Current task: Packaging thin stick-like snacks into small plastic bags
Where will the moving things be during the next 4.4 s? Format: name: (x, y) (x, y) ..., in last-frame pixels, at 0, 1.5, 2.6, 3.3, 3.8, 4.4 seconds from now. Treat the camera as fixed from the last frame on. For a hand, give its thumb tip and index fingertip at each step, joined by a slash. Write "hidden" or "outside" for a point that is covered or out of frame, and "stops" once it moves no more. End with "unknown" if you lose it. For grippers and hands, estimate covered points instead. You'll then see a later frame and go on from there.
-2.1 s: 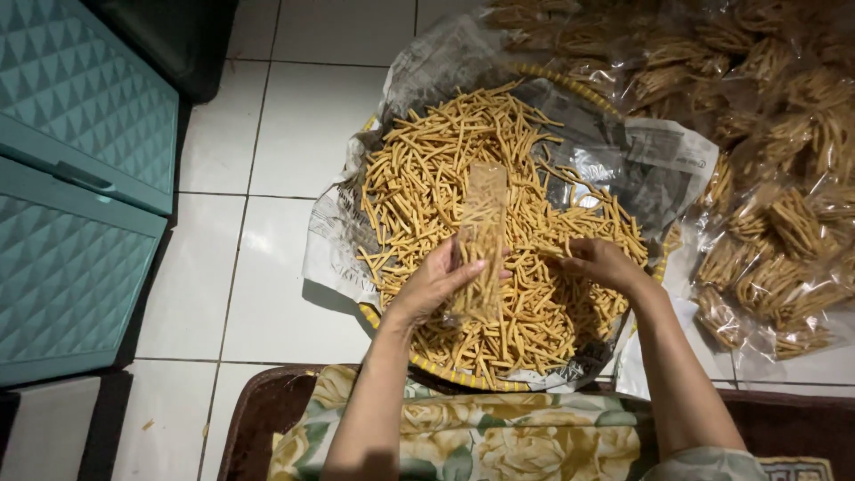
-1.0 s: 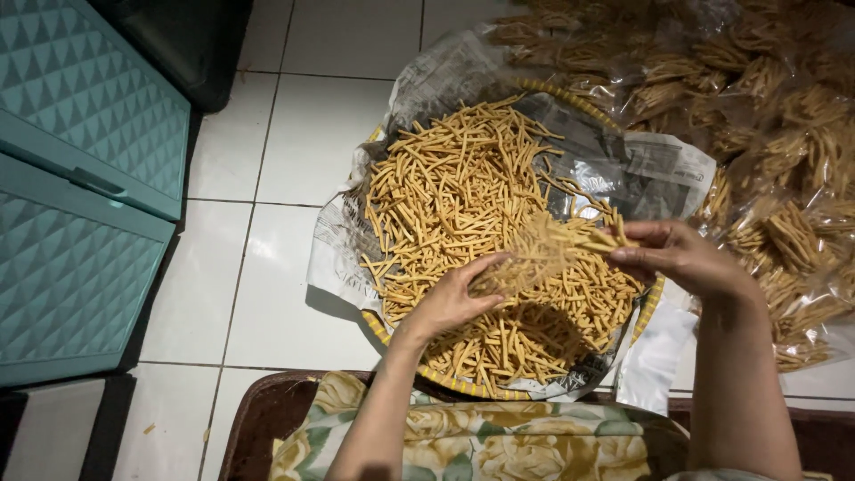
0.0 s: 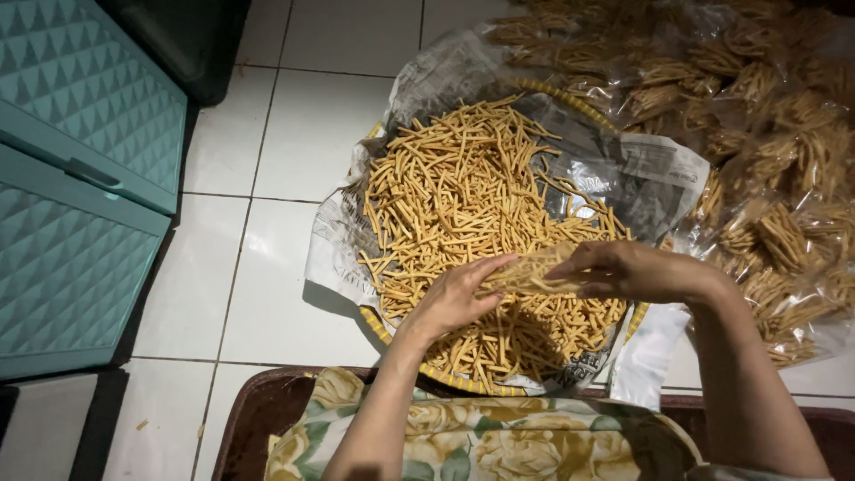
clear plastic bag of snack sticks: (521, 274) (515, 289) (519, 286) (514, 288) (505, 300) (518, 286)
left hand: (499, 297)/(516, 257) (524, 332)/(525, 276) (521, 319)/(522, 268) (527, 327)/(520, 270) (524, 325)/(522, 281) (515, 316)/(520, 292)
right hand: (576, 295)/(545, 279) (550, 268)/(542, 268) (568, 262)/(549, 263) (568, 255)/(538, 263) (529, 286)/(523, 283) (545, 264)/(527, 259)

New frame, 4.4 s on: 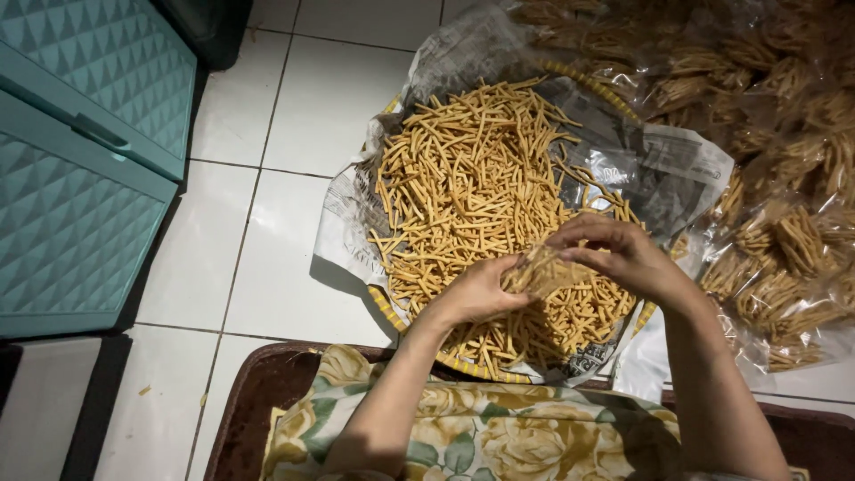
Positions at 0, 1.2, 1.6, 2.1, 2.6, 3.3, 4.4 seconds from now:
clear plastic bag of snack sticks: (534, 275) (539, 270) (528, 281) (548, 309) (565, 389) outside outside
left hand: (528, 306)/(533, 281) (518, 308)/(523, 259) (527, 304)/(537, 254) (542, 345)/(550, 301) (560, 424)/(563, 356) outside/(575, 427) outside
right hand: (566, 255)/(547, 249) (601, 249)/(604, 243) (554, 267)/(544, 259) (596, 304)/(583, 284) (621, 342)/(612, 329) outside outside

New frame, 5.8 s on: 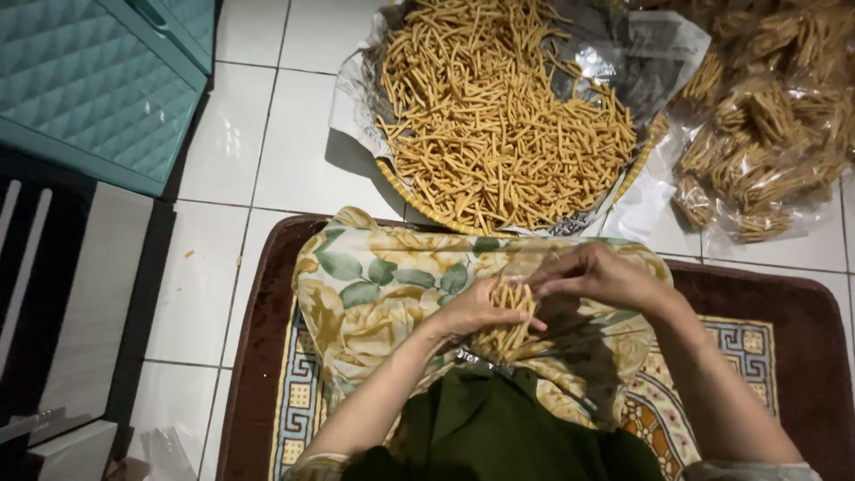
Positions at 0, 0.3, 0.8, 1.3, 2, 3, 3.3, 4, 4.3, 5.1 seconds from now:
clear plastic bag of snack sticks: (510, 314) (513, 292) (515, 267) (519, 243) (518, 245) (527, 235) (543, 219) (530, 231) (519, 233) (519, 227)
left hand: (529, 321)/(538, 291) (536, 300)/(541, 271) (544, 261)/(553, 251) (517, 280)/(525, 240) (518, 280)/(530, 246) (517, 282)/(528, 228) (512, 267)/(528, 208) (536, 270)/(533, 231) (532, 254)/(529, 229) (526, 246)/(529, 209)
right hand: (536, 294)/(530, 291) (546, 279)/(533, 260) (552, 217)/(547, 216) (555, 227)/(546, 227) (557, 223)/(538, 231) (584, 216)/(569, 218) (605, 185)/(601, 183) (537, 192)/(528, 205) (565, 187)/(531, 202) (547, 167)/(576, 194)

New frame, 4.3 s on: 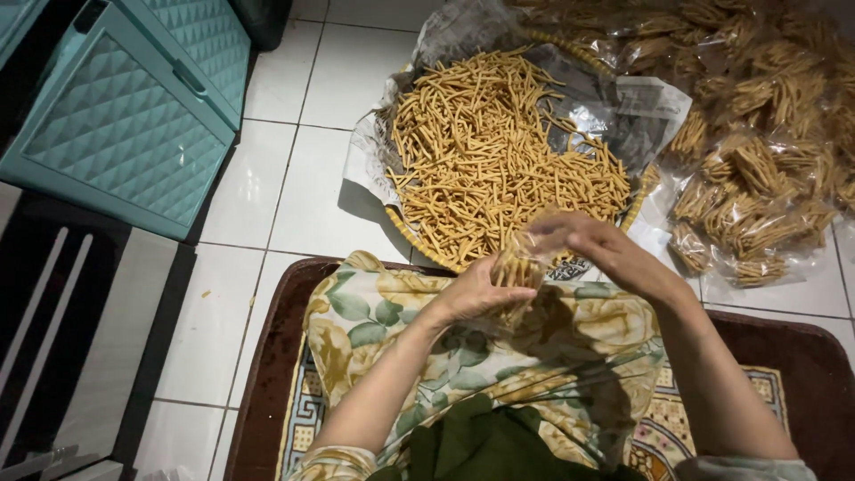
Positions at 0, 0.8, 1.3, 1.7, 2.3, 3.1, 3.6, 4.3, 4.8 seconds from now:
clear plastic bag of snack sticks: (517, 275) (517, 270) (526, 253) (517, 261) outside hidden hidden hidden hidden
empty clear plastic bag: hidden hidden hidden hidden hidden (625, 285) (607, 224) (500, 248) (502, 250)
left hand: (530, 295)/(527, 271) (524, 287)/(527, 253) (530, 243)/(534, 236) (519, 237)/(525, 246) (444, 190)/(447, 184) (444, 209)/(448, 196) (517, 226)/(523, 209) (504, 225)/(502, 220) (507, 220)/(491, 235)
right hand: (555, 234)/(527, 246) (541, 215)/(568, 240) (535, 184)/(533, 196) (549, 220)/(538, 235) outside (632, 289)/(638, 288) (625, 210)/(624, 203) (507, 228)/(507, 223) (508, 236)/(514, 240)

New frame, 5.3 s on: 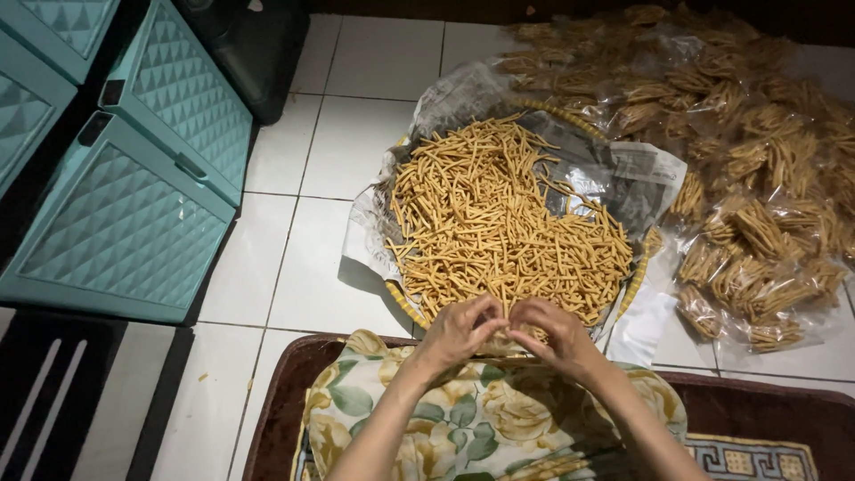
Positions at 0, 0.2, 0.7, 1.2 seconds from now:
empty clear plastic bag: (504, 341) (508, 351) (495, 326) (441, 207)
left hand: (507, 324)/(499, 320) (510, 340)/(497, 337) (484, 316)/(492, 321) (433, 237)/(423, 209)
right hand: (507, 336)/(510, 329) (511, 351)/(520, 346) (515, 328)/(512, 309) (539, 184)/(564, 156)

